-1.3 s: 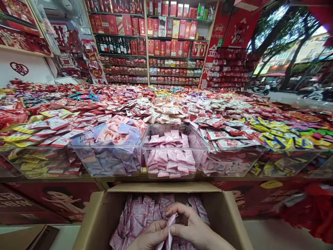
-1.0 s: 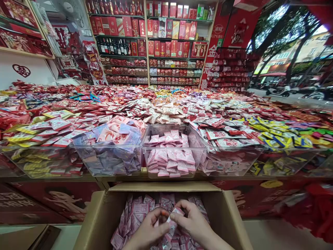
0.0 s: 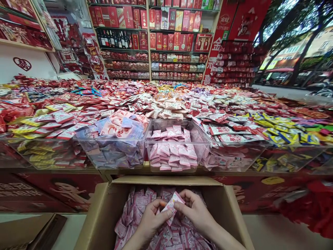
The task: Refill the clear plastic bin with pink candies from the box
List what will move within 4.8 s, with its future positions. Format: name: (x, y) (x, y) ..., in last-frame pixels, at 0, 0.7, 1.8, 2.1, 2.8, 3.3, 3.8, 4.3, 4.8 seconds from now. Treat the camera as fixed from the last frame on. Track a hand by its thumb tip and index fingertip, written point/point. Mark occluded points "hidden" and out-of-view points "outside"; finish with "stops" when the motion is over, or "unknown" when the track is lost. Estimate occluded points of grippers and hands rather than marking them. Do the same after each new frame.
pink candy packet: (173, 206) (172, 205) (158, 130) (155, 134) stops
pink candy packet: (158, 216) (155, 219) (161, 213) (163, 214) (161, 204) (163, 201) (169, 204) (185, 118) (169, 132)
left hand: (172, 210)/(168, 210) (157, 193)/(165, 198) (159, 217)/(163, 200) (161, 218)/(164, 202) (158, 196)/(155, 189) (162, 198)/(161, 190) (167, 204)/(164, 200) (170, 234)/(170, 227) unknown
right hand: (175, 203)/(178, 203) (175, 201)/(174, 202) (157, 124)/(160, 127) (159, 141)/(159, 137) (167, 212)/(168, 205) (175, 212)/(172, 206) (173, 208)/(175, 207) (189, 119)/(185, 113) (174, 142)/(172, 140)

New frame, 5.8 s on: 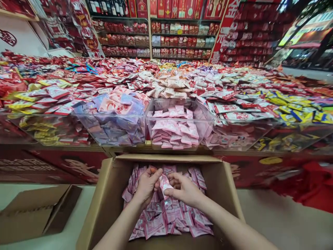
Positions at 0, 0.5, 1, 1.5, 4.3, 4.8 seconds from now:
left hand: (161, 170)/(156, 174) (165, 172)/(164, 179) (169, 177)/(166, 175) (169, 176)/(167, 175) (156, 203)/(162, 186) (161, 207)/(165, 185)
right hand: (165, 192)/(165, 181) (168, 190)/(170, 180) (170, 179)/(172, 181) (171, 179)/(172, 182) (173, 197)/(170, 196) (176, 197)/(172, 199)

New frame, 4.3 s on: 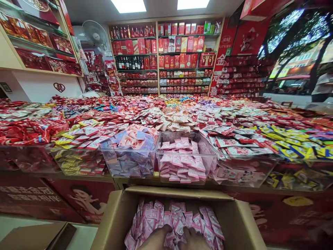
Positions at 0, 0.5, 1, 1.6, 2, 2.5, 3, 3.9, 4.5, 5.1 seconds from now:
pink candy packet: hidden hidden (174, 221) (180, 210) (179, 216) (190, 161) (186, 141) (184, 147) hidden hidden
pink candy packet: hidden hidden (169, 238) (166, 224) (165, 225) (163, 217) (166, 223) (168, 223) (171, 219) (173, 211)
pink candy packet: hidden hidden hidden (159, 215) (158, 216) (156, 215) (159, 214) (160, 227) (163, 226) (163, 224)
left hand: outside/(173, 227) outside/(177, 226) (176, 232)/(174, 212) (171, 210)/(169, 208) (169, 208)/(168, 209) (166, 203)/(165, 204) (170, 207)/(167, 205) (170, 209)/(168, 209) (172, 212)/(168, 205) (170, 208)/(163, 206)
right hand: (186, 246)/(182, 245) (190, 245)/(185, 249) (181, 228)/(178, 226) (182, 215)/(181, 205) (181, 216)/(183, 216) (206, 160)/(198, 150) (195, 147)/(189, 148) (191, 153)/(184, 155) (189, 151)/(188, 151) (180, 222)/(180, 214)

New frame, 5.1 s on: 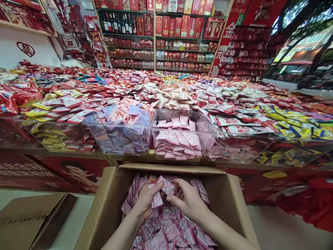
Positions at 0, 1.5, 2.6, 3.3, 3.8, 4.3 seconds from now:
pink candy packet: (165, 185) (191, 124) hidden hidden hidden hidden
pink candy packet: (156, 197) hidden (171, 188) (171, 186) (173, 126) (173, 127)
right hand: (173, 195)/(172, 188) (195, 133)/(193, 132) (170, 193)/(171, 190) (184, 179)/(179, 177) (174, 124)/(172, 124) (176, 131)/(174, 131)

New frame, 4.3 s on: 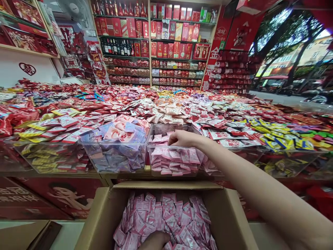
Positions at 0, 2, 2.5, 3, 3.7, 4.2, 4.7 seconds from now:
pink candy packet: hidden hidden hidden (165, 219) (170, 214) (166, 213) (165, 229)
pink candy packet: hidden hidden hidden hidden (157, 203) (161, 230) (156, 237)
pink candy packet: hidden hidden hidden hidden (149, 225) (143, 243) (148, 237)
right hand: (172, 147)/(170, 147) (163, 143)/(158, 141) (157, 188)/(155, 188) (170, 229)/(163, 215) (169, 208)/(164, 199) (169, 204)/(171, 203) (174, 232)/(174, 229)

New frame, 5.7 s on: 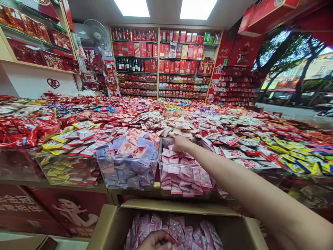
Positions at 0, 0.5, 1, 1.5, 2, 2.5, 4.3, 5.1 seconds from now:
pink candy packet: (171, 249) (172, 242) outside (185, 235) (182, 233) (183, 240) hidden hidden
pink candy packet: hidden hidden hidden outside outside outside (177, 241) (183, 231)
right hand: (174, 149)/(174, 146) (169, 146)/(170, 148) outside (196, 235)/(194, 235) (197, 234)/(192, 223) (193, 244)/(190, 242) outside (194, 235)/(189, 230)

